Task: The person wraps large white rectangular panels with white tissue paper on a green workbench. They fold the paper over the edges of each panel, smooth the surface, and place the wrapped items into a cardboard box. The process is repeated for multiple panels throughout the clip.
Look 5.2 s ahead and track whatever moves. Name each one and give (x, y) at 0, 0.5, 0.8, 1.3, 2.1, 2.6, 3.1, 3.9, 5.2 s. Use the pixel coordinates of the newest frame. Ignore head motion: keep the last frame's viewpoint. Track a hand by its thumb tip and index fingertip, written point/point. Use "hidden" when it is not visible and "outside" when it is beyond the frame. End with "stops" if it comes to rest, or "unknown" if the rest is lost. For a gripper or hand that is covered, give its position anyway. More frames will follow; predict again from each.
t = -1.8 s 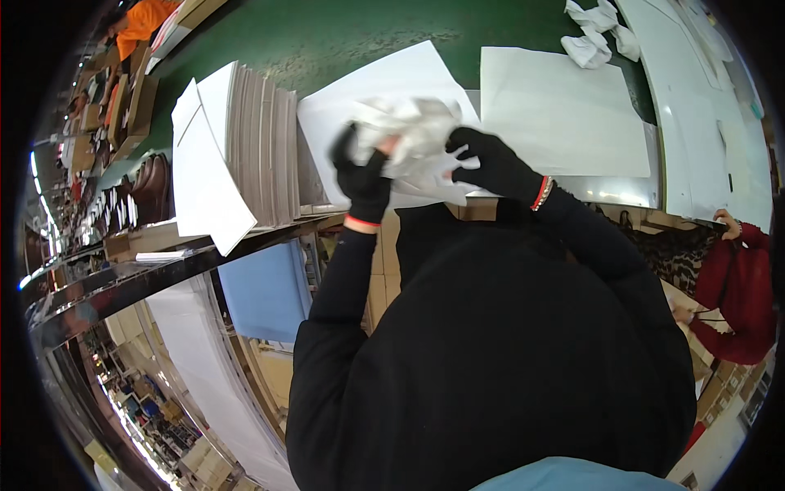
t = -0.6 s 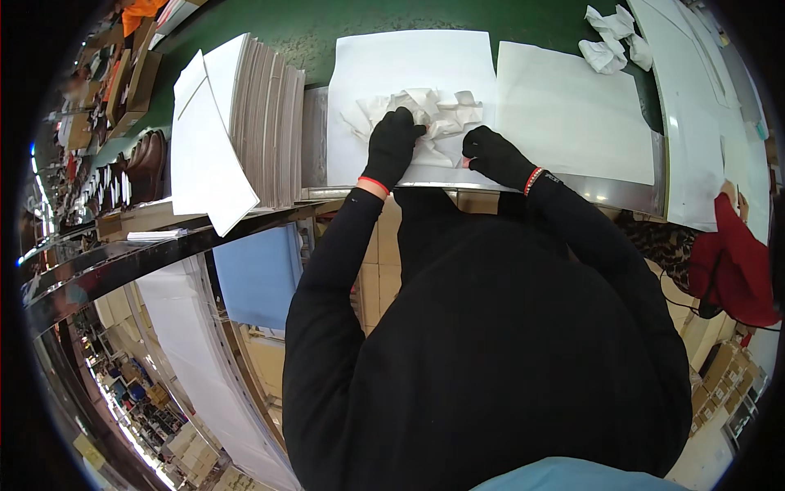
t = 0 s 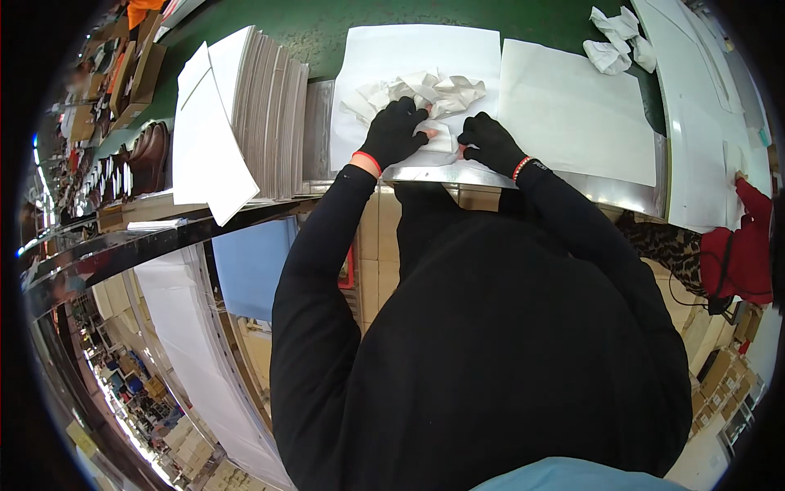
crumpled off-white paper wad: (415, 98) (425, 118) (433, 118) (426, 104) hidden hidden hidden hidden hidden
white tissue wrapping sheet: (420, 68) (421, 79) (409, 94) (406, 129) (419, 129) (402, 88) (470, 81) (443, 105) (478, 177)
left hand: (430, 133)/(427, 113) (442, 166)/(432, 142) (436, 150)/(427, 145) (416, 126)/(414, 124) (417, 126)/(403, 99) (386, 102)/(375, 101) (424, 161)/(403, 127) (421, 159)/(401, 50) (415, 122)/(434, 101)
right hand: (464, 154)/(465, 146) (483, 143)/(482, 135) (481, 130)/(483, 119) (447, 153)/(426, 122) (420, 98)/(428, 84) (428, 109)/(428, 118) (461, 83)/(463, 68) (487, 170)/(475, 113) (520, 208)/(489, 166)

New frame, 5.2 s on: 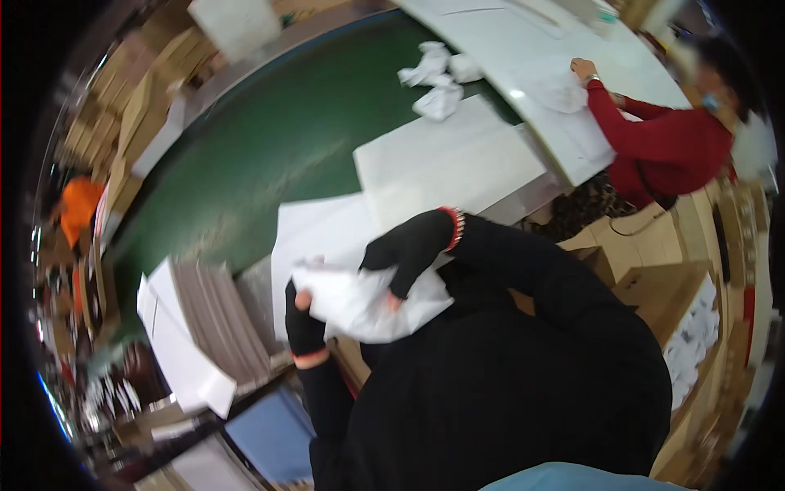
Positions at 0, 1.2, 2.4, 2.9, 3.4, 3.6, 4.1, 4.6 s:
white tissue wrapping sheet: (365, 301) (333, 259) (378, 264) (368, 252) (397, 262) (408, 210) (393, 111) (393, 111)
white tissue sheets: (321, 239) (321, 239) (321, 239) (321, 239) (321, 239) (329, 260) (314, 250) (314, 250)
single off-white paper sheet: (444, 166) (444, 166) (444, 166) (444, 166) (444, 166) (444, 166) (444, 166) (475, 169)
left hand: (298, 293)/(313, 260) (298, 268)/(310, 256) (315, 257)/(347, 245) (325, 256)/(324, 241) (353, 276)/(324, 263) (356, 307)/(319, 295) (295, 283)/(270, 262) (308, 299)/(280, 284)
right hand: (399, 308)/(368, 288) (336, 274)/(339, 238) (375, 205)/(336, 196) (355, 225)/(335, 210) (389, 260)/(382, 269) (409, 195)/(394, 199) (442, 209)/(453, 175) (465, 180)/(471, 181)

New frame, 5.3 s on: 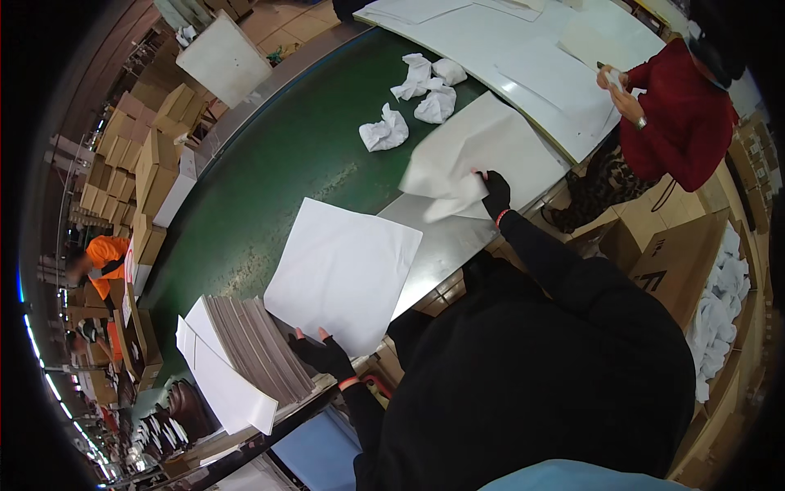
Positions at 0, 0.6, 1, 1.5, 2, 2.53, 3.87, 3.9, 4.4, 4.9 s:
single off-white paper sheet: (472, 160) (483, 174) stops
left hand: (320, 330)/(297, 330) (331, 328)/(313, 322) (332, 324)/(315, 320) (328, 312)/(308, 309) (300, 326)/(285, 325) (343, 295)/(319, 284) (336, 304)/(314, 289) (336, 304)/(314, 290) (319, 277)/(300, 280) (352, 269)/(335, 272)
right hand: (480, 178)/(480, 173) (472, 206)/(490, 174) (483, 193)/(495, 167) (476, 181)/(490, 156) (469, 204)/(485, 174) (475, 122)/(493, 120) (453, 52)/(458, 45) (454, 51)/(459, 43) (495, 45)/(499, 44) (503, 30)/(510, 21)

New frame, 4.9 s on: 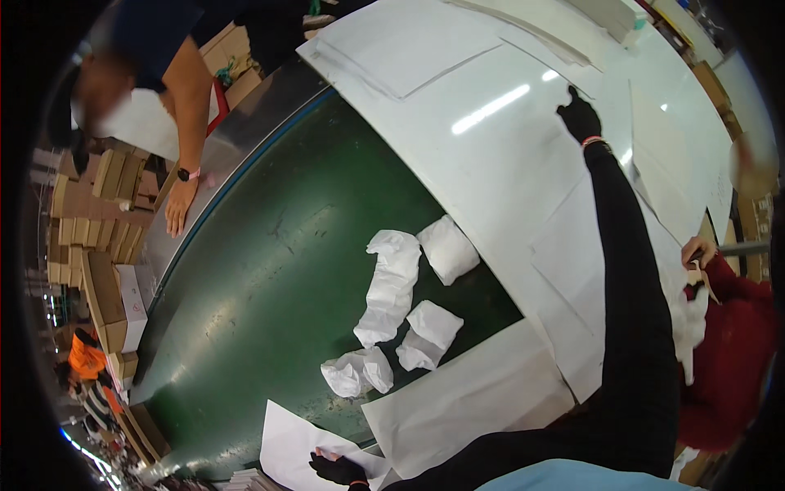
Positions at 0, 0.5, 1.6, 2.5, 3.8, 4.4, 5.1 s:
banded bundle of white card strips: hidden hidden hidden hidden hidden (229, 489) (295, 463)
stack of white panels: (405, 43) (405, 43) (405, 43) (358, 269) outside outside outside
left hand: (328, 454)/(313, 452) (324, 451)/(309, 449) (331, 454)/(312, 456) (240, 457)/(272, 390) outside outside outside
right hand: (555, 108)/(568, 89) (559, 95)/(567, 94) (586, 88)/(592, 82) (570, 308)/(509, 211) (228, 489)/(219, 484) outside (336, 334)/(335, 319)

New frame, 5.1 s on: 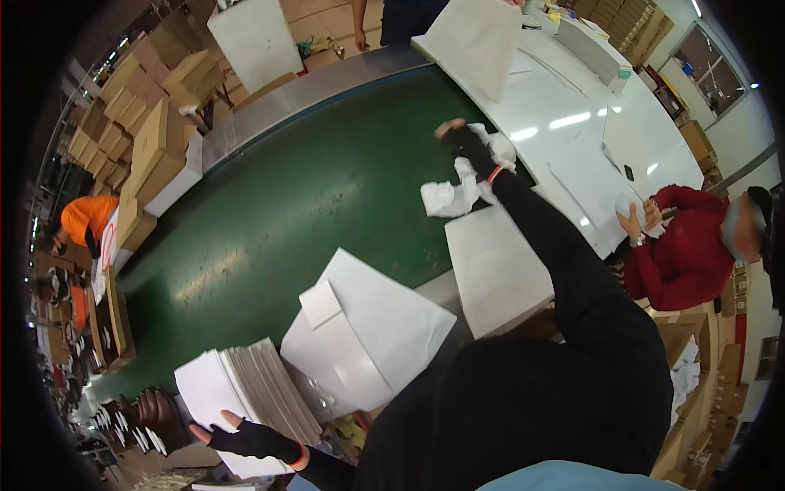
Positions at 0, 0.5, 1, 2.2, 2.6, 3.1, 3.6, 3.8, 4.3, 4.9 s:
single off-white paper sheet: (497, 270) (497, 270) (497, 270) (497, 270) (497, 270) (497, 270) (497, 270) (497, 270) (531, 244) (523, 240)
stack of white panels: (218, 405) (227, 421) stops
stack of off-white paper sheets: (476, 43) (461, 47) (503, 55) (473, 388) (479, 381) (373, 369) (423, 339) (428, 333) (433, 320) (500, 285)
left hand: (220, 416)/(193, 429) (351, 366)/(322, 365) (412, 363)/(370, 361) (370, 438)/(362, 392) (407, 409)/(392, 383) (347, 379)/(376, 347) (377, 392)/(381, 380) (394, 392)/(386, 384) (383, 383)/(374, 371) (459, 320)/(451, 311)
right hand: (446, 149)/(441, 149) (496, 90)/(467, 88) (519, 87)/(509, 83) (557, 311)/(572, 288) (575, 322)/(593, 299) (451, 359)/(429, 360) (463, 365)/(444, 362) (470, 373)/(449, 358) (567, 273)/(561, 272) unknown

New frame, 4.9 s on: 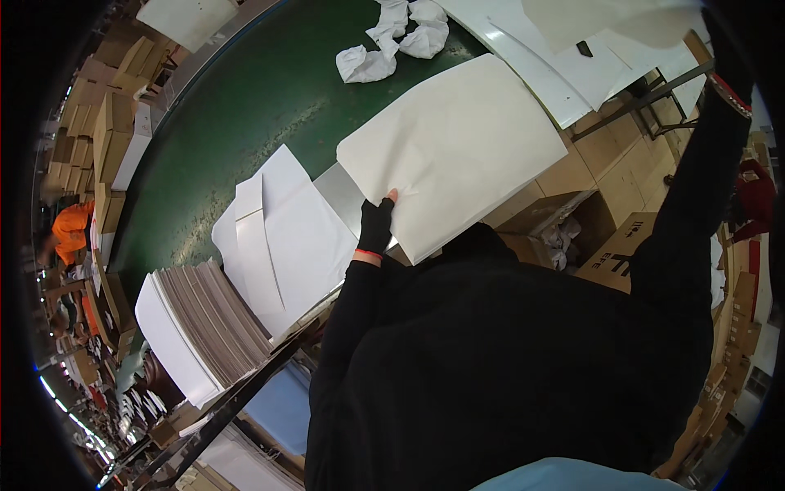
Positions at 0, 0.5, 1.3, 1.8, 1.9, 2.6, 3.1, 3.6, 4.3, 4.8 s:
single off-white paper sheet: (477, 98) (426, 70) (463, 155) (470, 145) (462, 141) (442, 139) (438, 129) (355, 236) (372, 230) (270, 261)
banded bundle of white card strips: (255, 245) (255, 245) (255, 245) (255, 245) (255, 245) (168, 279) (167, 356) stops
stack of off-white paper sheets: (451, 150) (383, 185) stops
left hand: (394, 191)/(391, 185) (321, 204)/(358, 190) (389, 193)/(354, 181) (359, 193)/(320, 176) (312, 215)/(272, 207) (216, 316)/(177, 318) (250, 291)/(207, 286) (270, 249)/(252, 238) (347, 258)/(259, 244) (293, 256)/(263, 239)

